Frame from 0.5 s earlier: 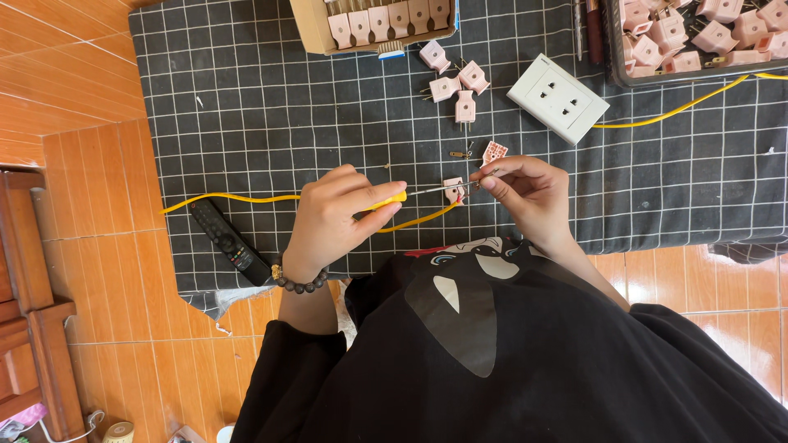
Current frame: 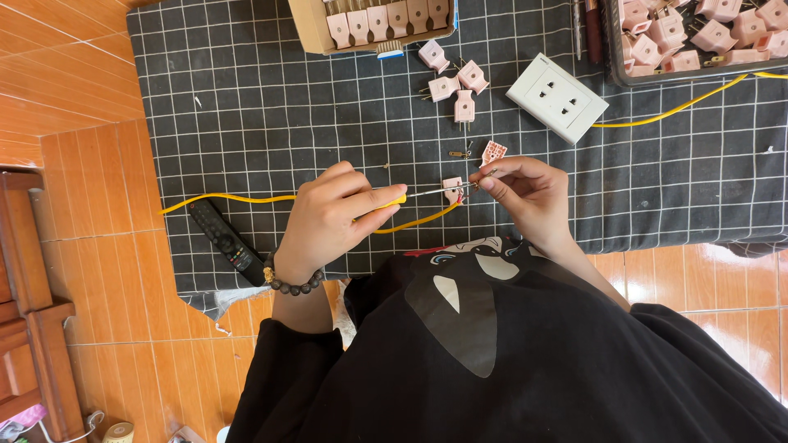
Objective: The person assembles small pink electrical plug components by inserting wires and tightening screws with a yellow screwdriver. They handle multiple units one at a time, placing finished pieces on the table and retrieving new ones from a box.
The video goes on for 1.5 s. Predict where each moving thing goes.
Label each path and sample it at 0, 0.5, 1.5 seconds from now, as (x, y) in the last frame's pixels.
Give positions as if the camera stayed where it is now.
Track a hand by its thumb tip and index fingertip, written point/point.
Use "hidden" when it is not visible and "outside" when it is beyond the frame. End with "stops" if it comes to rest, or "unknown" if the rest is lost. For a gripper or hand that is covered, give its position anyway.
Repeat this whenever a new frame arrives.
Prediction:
yellow screwdriver: (401, 198) (424, 193) (423, 189)
left hand: (391, 200)/(405, 191) (409, 200)/(414, 197) (424, 194)/(435, 155)

